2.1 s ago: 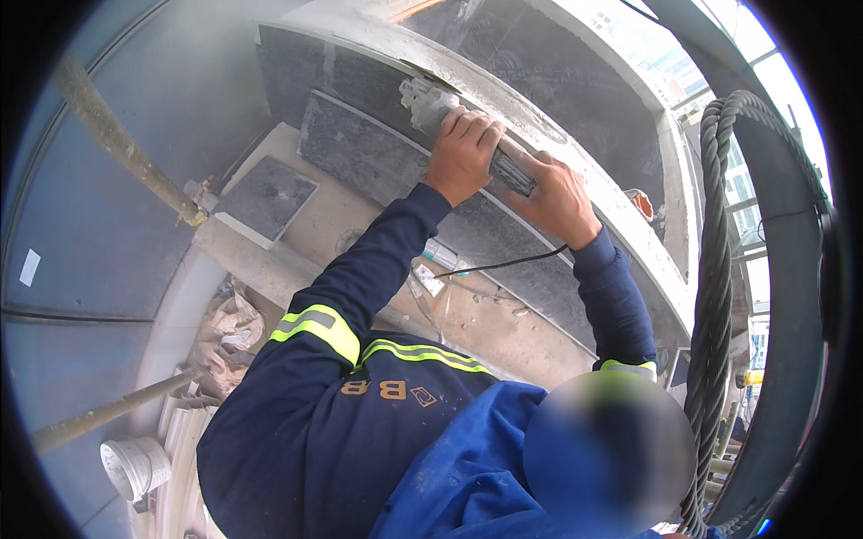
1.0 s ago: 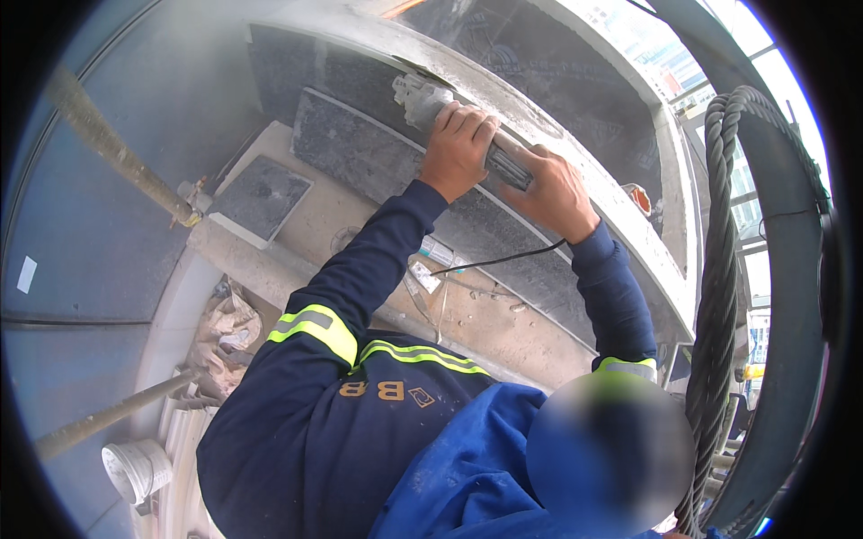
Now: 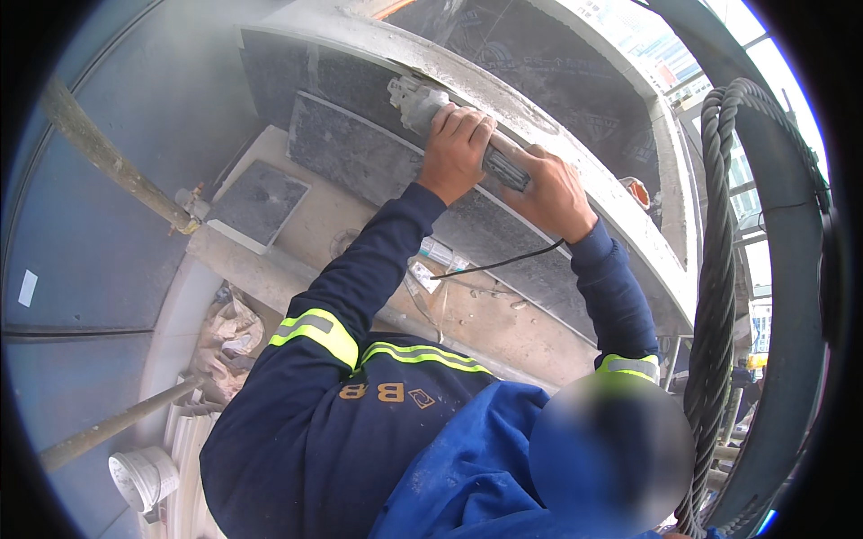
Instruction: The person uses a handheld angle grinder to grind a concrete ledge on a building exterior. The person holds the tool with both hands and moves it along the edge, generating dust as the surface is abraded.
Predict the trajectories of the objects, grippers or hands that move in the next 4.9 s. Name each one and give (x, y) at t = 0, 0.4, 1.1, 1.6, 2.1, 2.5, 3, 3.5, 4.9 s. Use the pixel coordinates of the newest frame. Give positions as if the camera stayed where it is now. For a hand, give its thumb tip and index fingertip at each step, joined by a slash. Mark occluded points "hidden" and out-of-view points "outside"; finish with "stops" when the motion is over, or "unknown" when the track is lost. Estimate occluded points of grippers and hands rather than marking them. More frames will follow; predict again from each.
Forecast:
grey corded angle grinder: (461, 129) (472, 137) (473, 137) (474, 137) (487, 145) (474, 137) (478, 141) stops
left hand: (481, 149)/(494, 122) (493, 159)/(506, 131) (495, 153)/(506, 131) (495, 159)/(508, 131) (511, 159)/(521, 139) (496, 158)/(507, 131) (500, 164)/(512, 136) (511, 163)/(521, 141) (508, 158)/(518, 138)
right hand: (508, 189)/(500, 150) (518, 202)/(516, 160) (523, 200)/(512, 154) (521, 201)/(519, 160) (537, 209)/(530, 169) (522, 199)/(517, 163) (526, 205)/(524, 163) (535, 214)/(533, 173) (534, 206)/(533, 172)

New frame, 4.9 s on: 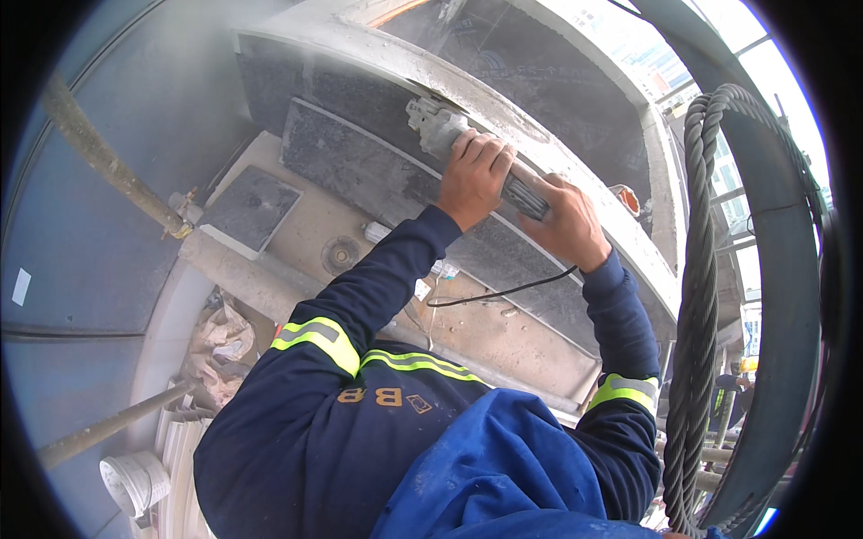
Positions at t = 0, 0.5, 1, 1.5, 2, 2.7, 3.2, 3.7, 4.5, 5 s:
grey corded angle grinder: (479, 155) (478, 156) (492, 166) (475, 153) (496, 168) (486, 160) (494, 169) (480, 156) (493, 163) (499, 173)
left hand: (502, 170)/(512, 150) (498, 176)/(512, 152) (511, 181)/(523, 161) (495, 174)/(509, 148) (517, 182)/(528, 162) (505, 180)/(518, 155) (521, 183)/(529, 165) (499, 174)/(514, 152) (515, 181)/(529, 161) (512, 166)/(516, 148)
right hand: (526, 217)/(526, 184) (525, 218)/(524, 181) (536, 230)/(535, 189) (523, 214)/(515, 169) (542, 232)/(541, 190) (531, 224)/(529, 183) (536, 234)/(538, 197) (528, 219)/(523, 179) (540, 227)/(542, 198) (527, 213)/(517, 170)

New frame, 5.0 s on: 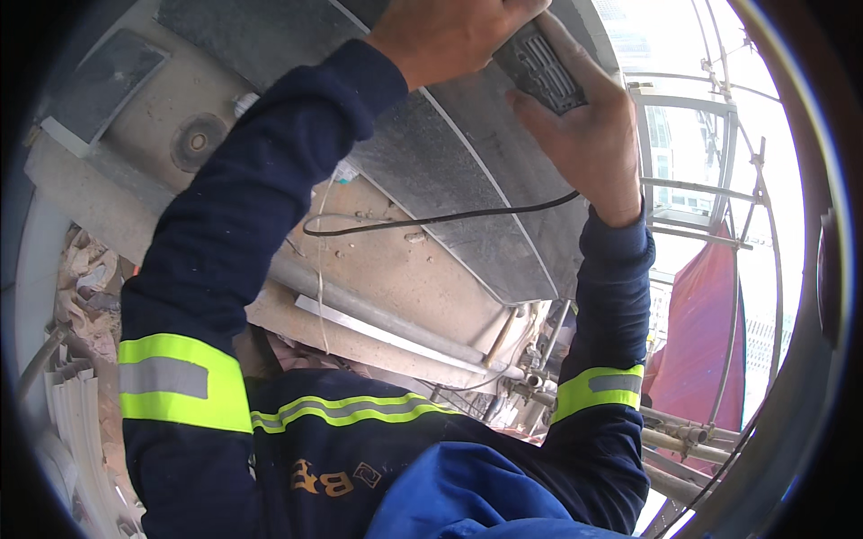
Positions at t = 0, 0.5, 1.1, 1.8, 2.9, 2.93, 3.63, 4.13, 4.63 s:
grey corded angle grinder: (492, 24) (497, 29) (502, 34) (483, 12) (476, 21) (474, 16) (500, 54) (488, 19) (522, 76)
left hand: (510, 29)/(534, 3) (507, 31)/(545, 19) (520, 57)/(554, 36) (505, 30)/(532, 5) (476, 50)/(537, 20) (475, 46)/(535, 16) (511, 66)/(563, 55) (510, 38)/(535, 9) (555, 91)/(578, 71)
right hand: (523, 96)/(534, 25) (533, 124)/(546, 71) (542, 134)/(551, 78) (511, 101)/(528, 46) (518, 116)/(523, 51) (516, 112)/(520, 47) (537, 149)/(549, 88) (512, 109)/(529, 56) (547, 169)/(564, 113)

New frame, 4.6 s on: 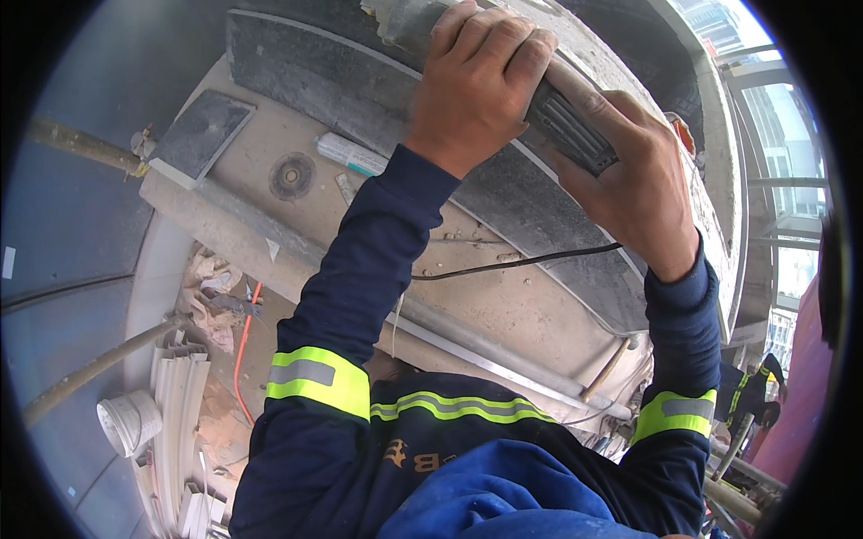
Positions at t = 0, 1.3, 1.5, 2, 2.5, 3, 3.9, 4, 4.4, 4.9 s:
grey corded angle grinder: (496, 67) (463, 49) (491, 67) (477, 56) (471, 51) (491, 65) (505, 80) (500, 75) (471, 47) (511, 84)
left hand: (539, 69)/(545, 36) (507, 52)/(506, 11) (525, 72)/(542, 39) (525, 63)/(522, 18) (512, 54)/(517, 15) (534, 70)/(539, 29) (552, 80)/(557, 43) (546, 77)/(549, 37) (511, 52)/(509, 14) (551, 84)/(560, 49)
right hand: (572, 158)/(562, 89) (535, 126)/(520, 58) (569, 156)/(554, 86) (554, 141)/(541, 74) (545, 131)/(535, 67) (569, 153)/(556, 81) (582, 170)/(577, 104) (576, 163)/(570, 98) (541, 120)/(535, 63) (583, 170)/(576, 105)

